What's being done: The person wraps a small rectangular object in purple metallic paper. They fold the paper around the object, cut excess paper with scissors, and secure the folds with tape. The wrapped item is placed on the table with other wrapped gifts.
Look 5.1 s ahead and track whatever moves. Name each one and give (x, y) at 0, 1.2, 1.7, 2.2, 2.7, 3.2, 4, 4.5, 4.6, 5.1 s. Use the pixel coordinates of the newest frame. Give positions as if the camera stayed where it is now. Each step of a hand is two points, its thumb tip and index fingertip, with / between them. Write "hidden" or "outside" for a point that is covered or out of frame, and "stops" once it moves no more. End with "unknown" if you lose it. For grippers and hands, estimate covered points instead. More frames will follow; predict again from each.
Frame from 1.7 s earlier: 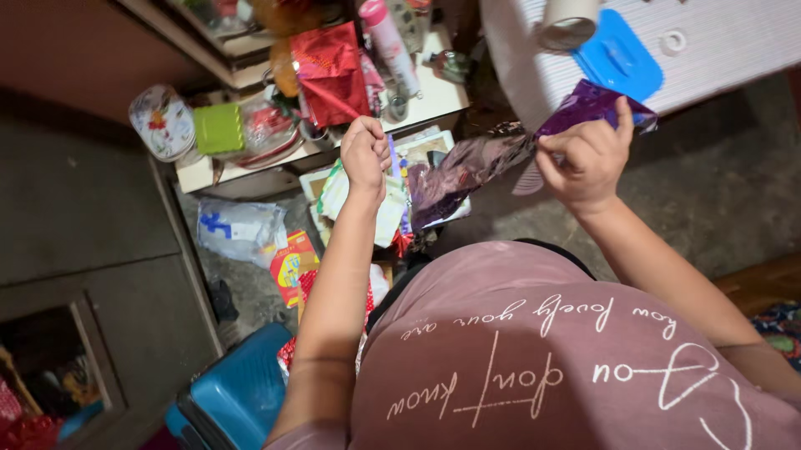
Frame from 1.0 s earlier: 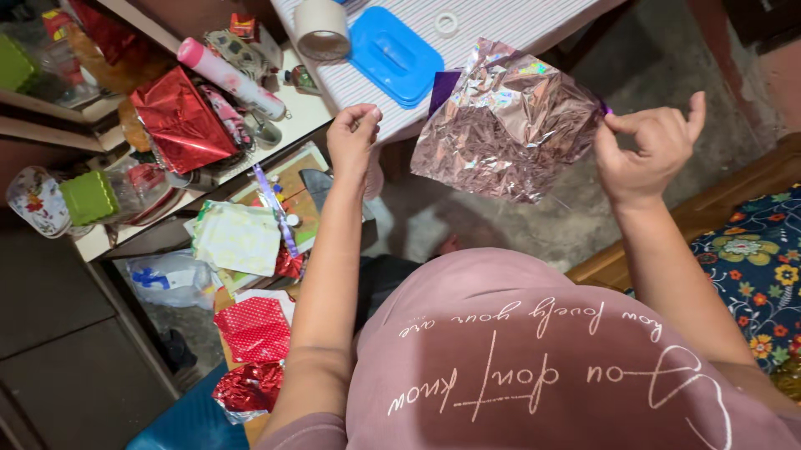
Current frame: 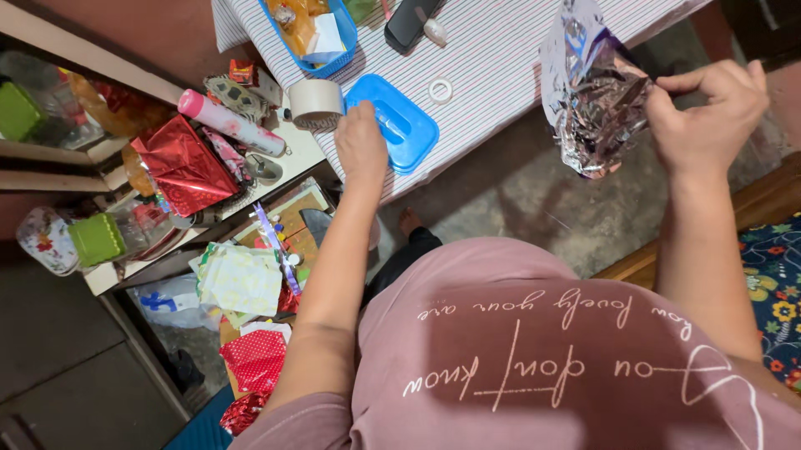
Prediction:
purple and silver metallic wrapping paper: (593, 94) (614, 8) (682, 44) (555, 47) (622, 25) (632, 29) (564, 61) stops
black rectangular power bank: (413, 16) (413, 16) (413, 16) (413, 16) (413, 16) (457, 40) (427, 59) stops
small clear tape roll: (433, 30) (433, 30) (433, 30) (433, 30) (433, 30) (433, 30) (426, 87) (387, 131) (385, 132) (395, 133)
left hand: (367, 119)/(368, 115) (383, 153)/(376, 148) (396, 145)/(373, 131) (465, 140)/(443, 133) (455, 91)/(439, 53) (450, 83)/(429, 47) (392, 134)/(370, 122) (391, 166)/(375, 137) (388, 160)/(375, 136) (388, 158)/(372, 139)
right hand: (671, 106)/(672, 106) outside outside (536, 17)/(528, 12) (493, 85)/(483, 52) (508, 92)/(506, 57) (435, 82)/(425, 70) (398, 129)/(383, 126) (398, 128)/(386, 128) (407, 137)/(381, 123)

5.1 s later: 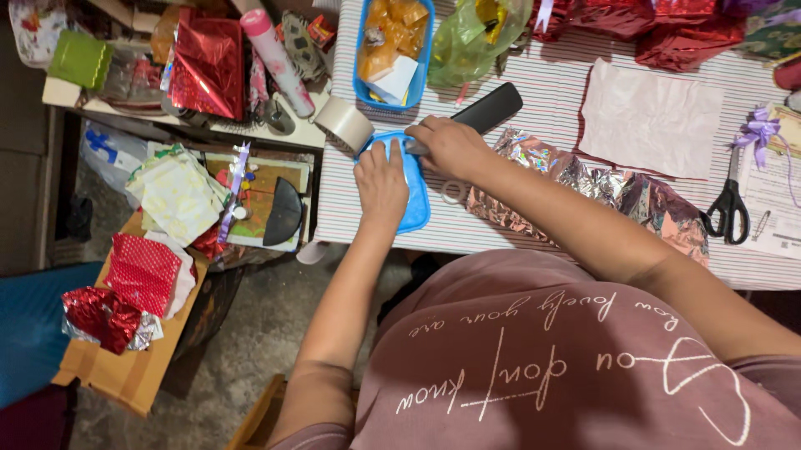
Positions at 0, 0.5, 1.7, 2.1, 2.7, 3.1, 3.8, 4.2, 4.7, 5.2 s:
purple and silver metallic wrapping paper: (591, 194) (591, 194) (610, 206) (627, 196) (649, 196) (644, 190) (605, 188) (615, 191) (628, 184) (632, 191)
black rectangular power bank: (483, 114) (485, 119) (644, 214) (620, 201) (603, 196) (607, 189) (617, 187) (614, 188) (626, 182) (622, 184)
left hand: (395, 163)/(393, 138) (402, 166)/(402, 132) (503, 143)/(487, 135) (498, 135)/(487, 140) (516, 128)/(503, 126) (511, 118)/(483, 101) (555, 240)/(577, 211) (559, 209)/(550, 203) (583, 188)/(575, 176) (574, 183)/(567, 173)
right hand: (423, 159)/(410, 131) (477, 140)/(456, 113) (619, 237)/(622, 190) (596, 220)/(586, 176) (581, 215)/(578, 170) (575, 210)/(589, 168) (585, 238)/(593, 231) (608, 230)/(615, 227) (631, 202)/(630, 198) (632, 201)/(632, 193)

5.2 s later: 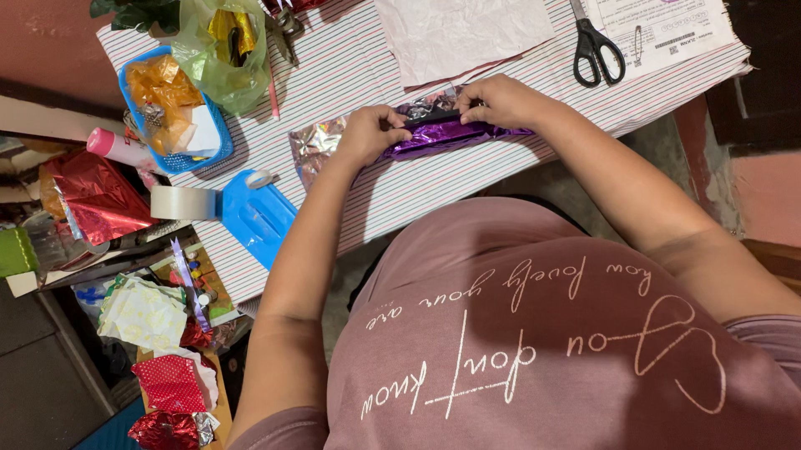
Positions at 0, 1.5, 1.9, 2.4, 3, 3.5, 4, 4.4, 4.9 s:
purple and silver metallic wrapping paper: (428, 130) (428, 135) (425, 139) (428, 140) (425, 142) (425, 141) (410, 151) (430, 141) (448, 127)
black rectangular power bank: (433, 120) hidden hidden (407, 140) (407, 139) (412, 138) (435, 147) (437, 92) (379, 149)
left hand: (407, 137)/(397, 131) (405, 145)/(396, 135) (390, 131)/(393, 119) (353, 192)/(349, 181) (238, 169)/(228, 158) (402, 172)/(397, 133) (454, 173)/(461, 150) (477, 166)/(486, 149) (373, 173)/(362, 136)
right hand: (465, 122)/(463, 114) (430, 163)/(419, 122) (427, 168)/(416, 125) (429, 169)/(416, 125) (428, 168)/(417, 125) (432, 175)/(419, 128) (473, 153)/(448, 123) (464, 115)/(462, 81) (405, 164)/(395, 128)

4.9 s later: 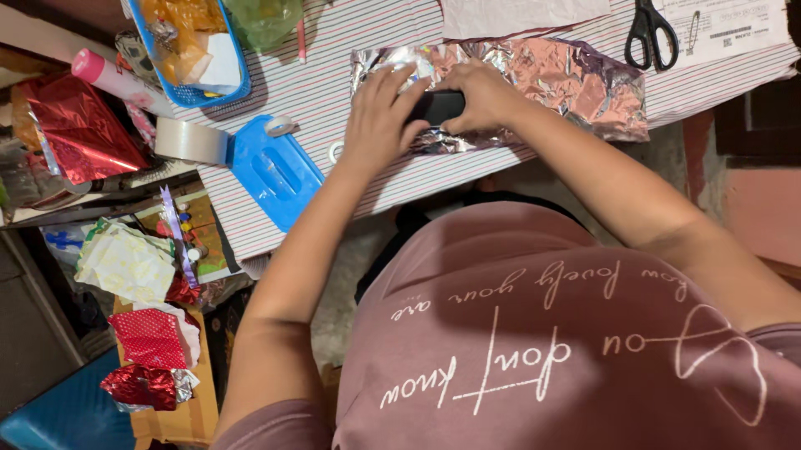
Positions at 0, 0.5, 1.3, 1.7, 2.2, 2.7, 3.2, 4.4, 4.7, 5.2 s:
purple and silver metallic wrapping paper: (501, 94) (501, 102) (510, 88) (505, 85) (506, 82) (516, 88) (519, 83) (526, 76) (526, 79) (524, 84)
left hand: (425, 132)/(424, 88) (420, 134)/(436, 91) (412, 150)/(404, 142) (402, 135)/(394, 125) (408, 130)/(393, 121) (405, 131)/(393, 119) (403, 128)/(397, 113) (407, 115)/(413, 98) (406, 112)/(410, 98) (418, 103)/(414, 76)
right hand: (450, 129)/(443, 90) (514, 151)/(506, 141) (523, 119)/(521, 108) (520, 107)/(517, 100) (527, 74)/(524, 63) (449, 137)/(436, 119) (444, 131)/(427, 112) (441, 118)/(431, 71) (438, 127)/(440, 99) (442, 130)/(441, 107)

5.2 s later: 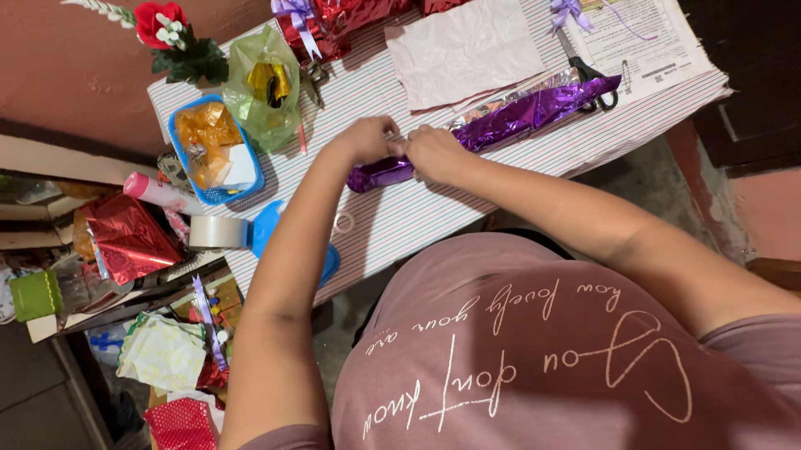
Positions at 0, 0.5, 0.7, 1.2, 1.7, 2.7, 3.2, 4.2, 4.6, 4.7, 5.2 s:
purple and silver metallic wrapping paper: (486, 127) (493, 122) (494, 122) (490, 123) (488, 124) (468, 122) (468, 106) (457, 122) (459, 120) (464, 116) (439, 126)
left hand: (396, 154)/(391, 133) (390, 150)/(388, 142) (390, 151)/(389, 145) (387, 148)/(389, 145) (387, 147)/(388, 150) (397, 182)/(392, 161) (395, 176)/(392, 155) (394, 179)/(391, 160) (395, 180)/(390, 162) (395, 180)/(389, 163) (338, 187)/(327, 172)
right hand: (419, 174)/(415, 155) (417, 172)/(413, 154) (418, 170)/(412, 153) (416, 172)/(413, 152) (414, 175)/(411, 154) (458, 167)/(459, 144) (561, 90)/(567, 58) (548, 60)/(548, 59) (477, 107)/(467, 76) (422, 172)/(390, 148) (400, 164)/(370, 152)

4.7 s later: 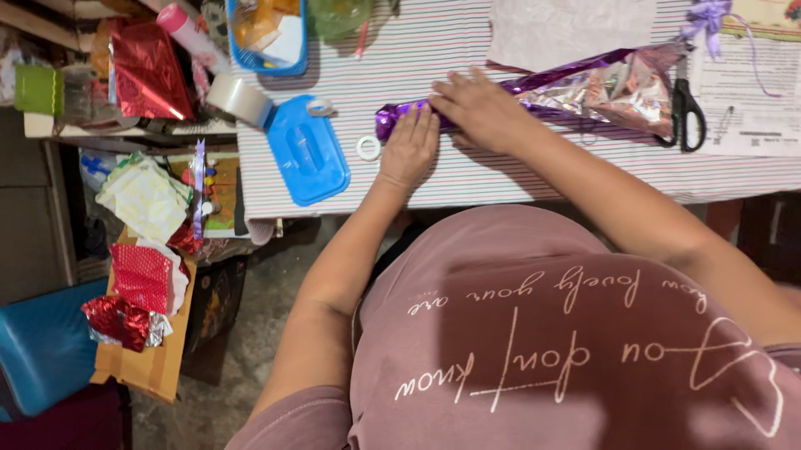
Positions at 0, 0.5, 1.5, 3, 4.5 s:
purple and silver metallic wrapping paper: (532, 98) (503, 97) (504, 99) (554, 97) (571, 79)
black rectangular power bank: hidden (418, 124) (425, 117) hidden (479, 102)
left hand: (431, 136)/(432, 115) (370, 118)/(366, 97) (387, 112)/(382, 103) (430, 113)/(432, 110) (495, 122)/(503, 92)
right hand: (462, 139)/(440, 99) (444, 121)/(419, 94) (439, 128)/(415, 93) (541, 137)/(553, 73) (579, 113)/(595, 63)

